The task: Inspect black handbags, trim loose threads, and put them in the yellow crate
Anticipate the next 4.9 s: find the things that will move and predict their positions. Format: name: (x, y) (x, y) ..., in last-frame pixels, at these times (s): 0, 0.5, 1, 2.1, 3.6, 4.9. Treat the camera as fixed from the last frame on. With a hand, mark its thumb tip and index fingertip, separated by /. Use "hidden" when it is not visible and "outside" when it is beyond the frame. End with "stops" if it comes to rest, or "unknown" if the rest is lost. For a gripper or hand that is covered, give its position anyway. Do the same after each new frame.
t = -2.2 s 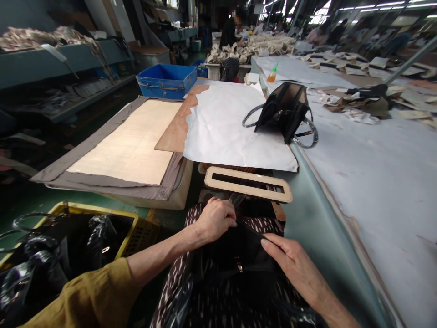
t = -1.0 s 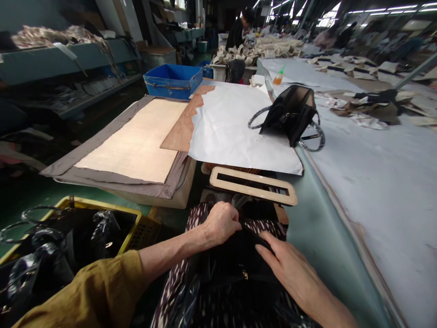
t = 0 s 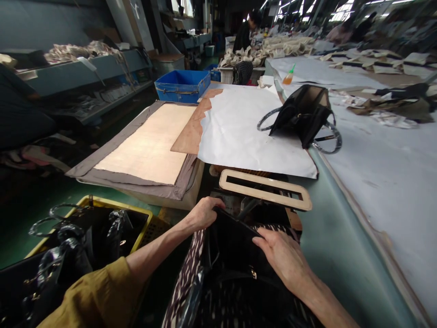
black handbag with plastic-wrapped handles: (240, 264) (239, 265) (237, 264) (230, 280) (222, 271) (219, 260)
left hand: (212, 217)/(226, 213) (214, 218)/(226, 215) (218, 219)/(228, 219) (223, 243)/(211, 212) (186, 226)/(197, 222) (203, 231)/(204, 225)
right hand: (257, 237)/(259, 248) (255, 233)/(255, 233) (250, 226)/(253, 234) (226, 220)/(229, 224) (246, 255)/(255, 272) (242, 239)/(247, 252)

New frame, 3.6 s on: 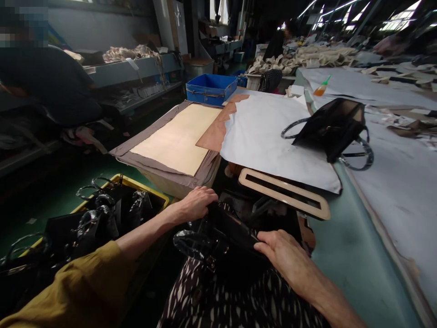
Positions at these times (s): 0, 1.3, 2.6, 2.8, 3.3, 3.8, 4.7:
left hand: (207, 209)/(216, 207) (220, 216)/(222, 211) (238, 226)/(243, 224) (238, 224)/(242, 225) (238, 219)/(237, 222) (237, 218)/(237, 219) (243, 229)/(245, 231)
right hand: (259, 242)/(267, 258) (256, 229)/(260, 241) (259, 231)/(256, 238) (258, 231)/(256, 239) (258, 232)/(261, 241) (256, 233)/(262, 239) (257, 236)/(259, 237)

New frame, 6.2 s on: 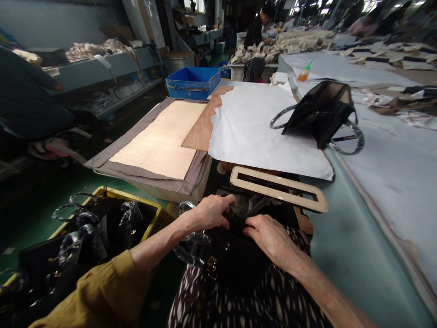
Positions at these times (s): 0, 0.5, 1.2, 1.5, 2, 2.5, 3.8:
black handbag with plastic-wrapped handles: (236, 257) (236, 252) (235, 259) (234, 261) (235, 262) (234, 264) (224, 265)
left hand: (227, 227)/(233, 210) (212, 226)/(219, 216) (218, 218)/(210, 225) (220, 221)/(207, 227) (222, 220)/(207, 228) (220, 220)/(211, 231) (202, 226)/(204, 228)
right hand: (246, 229)/(247, 237) (243, 228)/(251, 238) (242, 234)/(256, 245) (242, 236)/(257, 246) (240, 231)/(254, 246) (227, 227)/(234, 238) (220, 229)/(232, 243)

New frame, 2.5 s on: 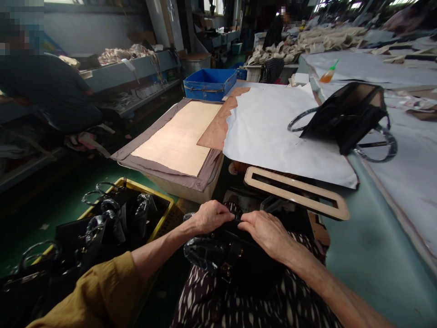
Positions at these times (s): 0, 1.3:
black handbag with plastic-wrapped handles: (246, 259) (236, 258)
left hand: (234, 216)/(224, 226) (216, 219)/(217, 223)

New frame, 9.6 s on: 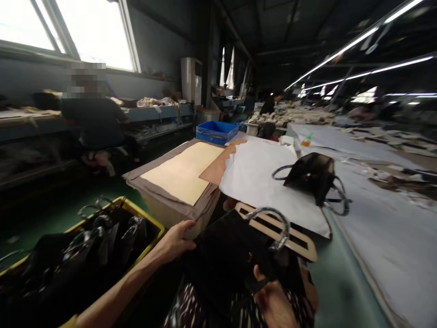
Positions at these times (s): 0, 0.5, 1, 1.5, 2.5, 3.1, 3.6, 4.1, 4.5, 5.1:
black handbag with plastic-wrapped handles: (236, 257) (237, 263) (228, 276) (226, 275) (223, 273) (227, 273) (227, 266) stops
left hand: (191, 249)/(195, 225) (203, 250)/(207, 236) (192, 246)/(198, 245) (192, 250)/(198, 252) (200, 241)/(209, 238) (212, 252)/(211, 244) (201, 243)/(205, 252) (211, 256)/(213, 247) (209, 242)/(203, 244) (211, 243)/(206, 244)
right hand: (249, 275)/(252, 267) (260, 274)/(255, 267) (276, 308)/(270, 309) (259, 290)/(260, 257) (245, 271)/(244, 275) (248, 267)/(249, 279) (252, 251)/(251, 263) (250, 251)/(248, 260) (250, 250)/(247, 257) (247, 244)/(250, 261)

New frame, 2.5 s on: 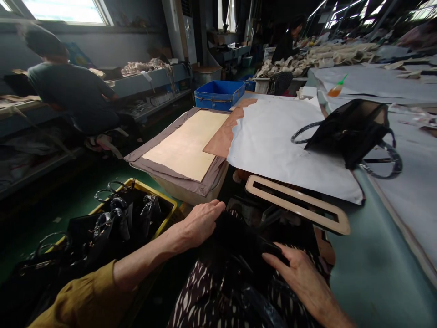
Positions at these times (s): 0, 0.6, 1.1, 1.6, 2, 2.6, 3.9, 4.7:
black handbag with plastic-wrapped handles: (239, 255) (244, 254) (243, 246) (243, 246) (241, 242) (243, 245) (243, 247) (243, 249)
left hand: (210, 223)/(220, 219) (225, 232)/(223, 223) (212, 224)/(216, 233) (224, 238)/(225, 227) (221, 222)/(214, 225) (222, 222)/(217, 225) (224, 215)/(221, 216) (223, 214)/(221, 216)
right hand: (265, 252)/(263, 254) (268, 248)/(270, 258) (271, 229)/(271, 240) (269, 230)/(267, 236) (269, 228)/(265, 234) (265, 222)/(269, 238) (267, 221)/(278, 236) (267, 222)/(272, 238)

